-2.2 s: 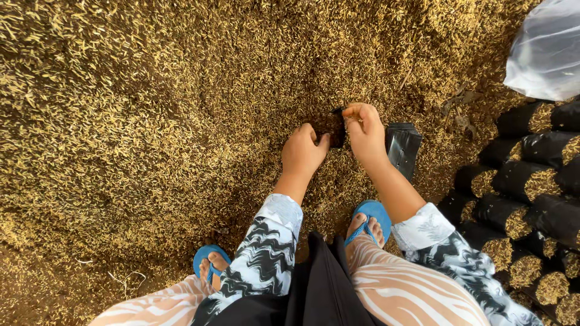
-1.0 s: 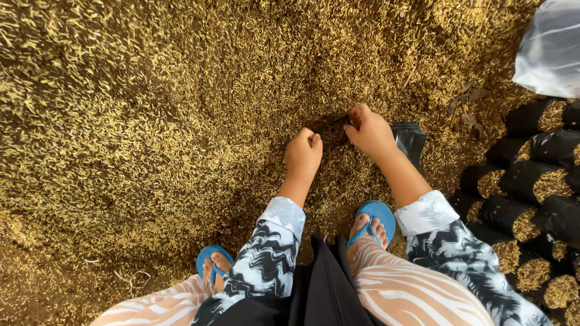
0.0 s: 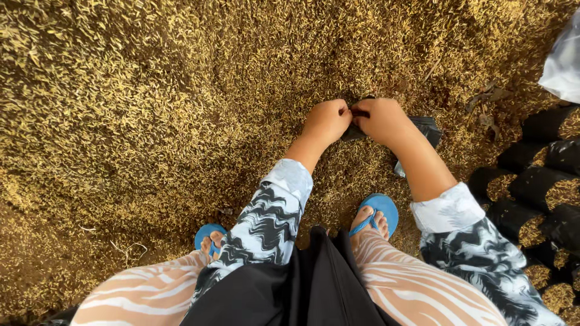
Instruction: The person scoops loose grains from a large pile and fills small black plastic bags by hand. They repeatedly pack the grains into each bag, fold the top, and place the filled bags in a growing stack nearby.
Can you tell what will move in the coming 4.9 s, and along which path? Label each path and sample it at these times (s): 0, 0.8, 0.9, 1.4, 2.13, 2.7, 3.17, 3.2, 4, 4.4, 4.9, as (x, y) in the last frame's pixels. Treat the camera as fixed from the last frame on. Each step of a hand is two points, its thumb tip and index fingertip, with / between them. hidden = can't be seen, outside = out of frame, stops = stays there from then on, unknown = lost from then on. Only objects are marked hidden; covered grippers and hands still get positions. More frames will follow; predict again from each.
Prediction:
left hand: (348, 113)/(346, 115) (346, 121)/(342, 124) (343, 121)/(339, 124) (347, 119)/(339, 115) (335, 133)/(326, 123) (341, 116)/(339, 116) (330, 116)/(327, 117) (330, 117)/(327, 119) (344, 123)/(329, 128) (349, 138)/(325, 124) (349, 141)/(331, 136)
right hand: (360, 116)/(355, 106) (356, 151)/(356, 136) (356, 151)/(351, 132) (370, 140)/(365, 126) (365, 126)/(371, 112) (351, 150)/(343, 125) (358, 139)/(350, 131) (359, 138)/(352, 132) (350, 88)/(346, 70) (378, 83)/(382, 76) (362, 128)/(353, 114)

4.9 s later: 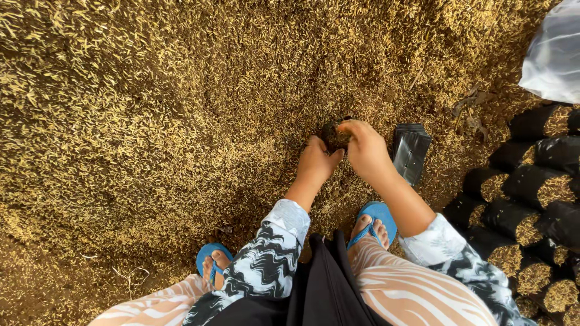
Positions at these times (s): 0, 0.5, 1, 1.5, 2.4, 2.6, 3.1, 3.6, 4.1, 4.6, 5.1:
left hand: (341, 152)/(323, 149) (337, 150)/(324, 158) (324, 144)/(318, 148) (333, 142)/(321, 153) (332, 138)/(323, 142) (328, 135)/(323, 141) (328, 137)/(324, 140) (336, 128)/(331, 122) (337, 141)/(319, 129) (330, 140)/(318, 129) (335, 142)/(320, 142)
right hand: (352, 140)/(342, 128) (387, 106)/(385, 87) (343, 148)/(340, 141) (380, 104)/(382, 84) (356, 114)/(356, 111) (351, 135)/(349, 123) (345, 171)/(335, 141) (344, 127)/(351, 117) (346, 145)/(363, 131) (371, 121)/(372, 111) (364, 115)/(367, 114)

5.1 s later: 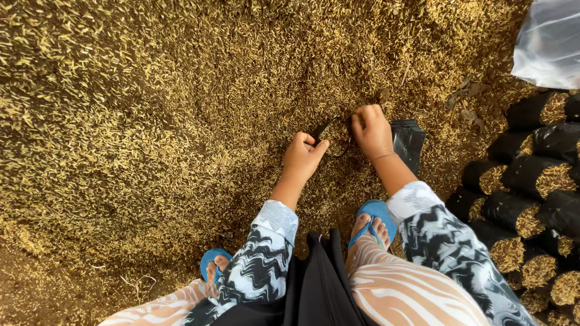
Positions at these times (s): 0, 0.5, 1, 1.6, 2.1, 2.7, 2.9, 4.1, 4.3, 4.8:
small black plastic bag: (333, 135) (332, 139) (332, 134) (333, 136) (333, 135) (322, 147) (328, 141) (333, 140) stops
left hand: (328, 143)/(313, 143) (323, 145)/(318, 149) (319, 142)/(316, 147) (329, 124)/(326, 121) (331, 145)/(315, 133) (325, 162)/(313, 164) (327, 153)/(314, 161) (328, 130)/(322, 122) (329, 128)/(323, 125) (332, 140)/(320, 125)
right hand: (355, 114)/(357, 113) (348, 130)/(343, 124) (334, 165)/(325, 138) (337, 125)/(340, 119) (336, 144)/(351, 127) (305, 111)/(296, 104) (328, 116)/(323, 107) (340, 127)/(341, 116) (336, 124)/(337, 119) (338, 143)/(350, 130)

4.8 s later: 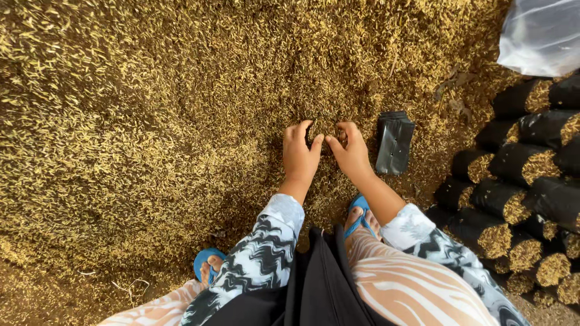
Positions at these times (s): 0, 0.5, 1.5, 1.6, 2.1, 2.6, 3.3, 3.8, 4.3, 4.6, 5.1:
small black plastic bag: (324, 133) (325, 134) (320, 134) (318, 135) (322, 133) (323, 131) (354, 151) (550, 254) (540, 246) (494, 233) (494, 233)
left hand: (322, 135)/(309, 120) (310, 136)/(303, 140) (311, 143)/(306, 147) (311, 144)/(306, 148) (318, 121)/(314, 119) (318, 140)/(304, 142) (352, 141)/(356, 141) (521, 209)/(519, 213) (517, 211)/(514, 214) (477, 187)/(477, 192) (371, 144)/(374, 149)
right hand: (328, 137)/(339, 124) (355, 139)/(348, 126) (323, 166)/(317, 138) (329, 161)/(317, 138) (324, 120)/(325, 113) (325, 140)/(339, 116) (372, 181)/(375, 138) (567, 294)/outside (560, 285)/outside (560, 256)/outside (392, 153)/(404, 147)

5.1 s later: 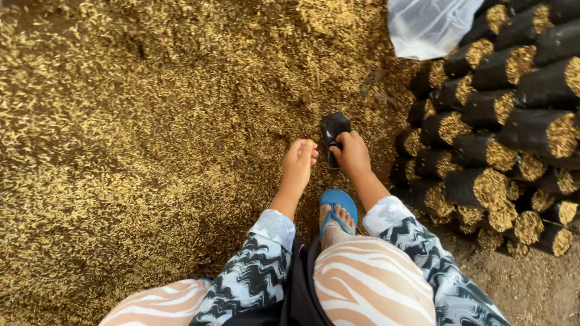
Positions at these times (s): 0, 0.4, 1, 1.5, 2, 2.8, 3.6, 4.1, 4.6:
small black plastic bag: (335, 134) (337, 144) (305, 150) (240, 134) (225, 168) (217, 185) (221, 189) (228, 194) (242, 176)
left hand: (310, 143)/(315, 147) (307, 149)/(311, 150) (294, 145)/(292, 146) (223, 158)/(224, 163) (207, 196)/(200, 193) (208, 196)/(209, 204) (207, 227)/(189, 213) (206, 222)/(200, 218) (217, 201)/(210, 197)
right hand: (331, 146)/(339, 139) (339, 138)/(341, 134) (298, 138)/(300, 138) (237, 138)/(240, 136) (217, 184)/(221, 178) (220, 207)/(219, 199) (236, 199)/(240, 187) (234, 211)/(243, 190) (252, 187)/(252, 170)

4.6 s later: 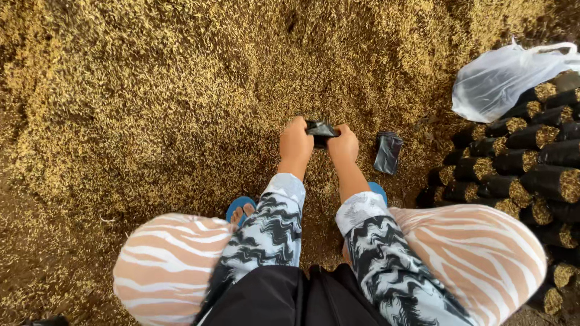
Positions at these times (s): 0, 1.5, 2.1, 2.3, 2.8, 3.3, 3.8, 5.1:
small black plastic bag: (320, 132) (324, 120) (328, 126) (333, 124) (325, 122) (323, 125) (329, 123) (303, 103)
left hand: (307, 132)/(303, 127) (312, 117)/(312, 115) (316, 117)/(313, 110) (317, 123)/(321, 119) (319, 104)/(313, 117) (313, 113)/(309, 110) (329, 123)/(317, 114) (294, 97)/(291, 98)
right hand: (333, 136)/(337, 125) (333, 110)/(332, 119) (337, 112)/(335, 124) (344, 108)/(336, 116) (313, 135)/(314, 130) (334, 116)/(324, 117) (355, 106)/(323, 113) (315, 128)/(315, 120)

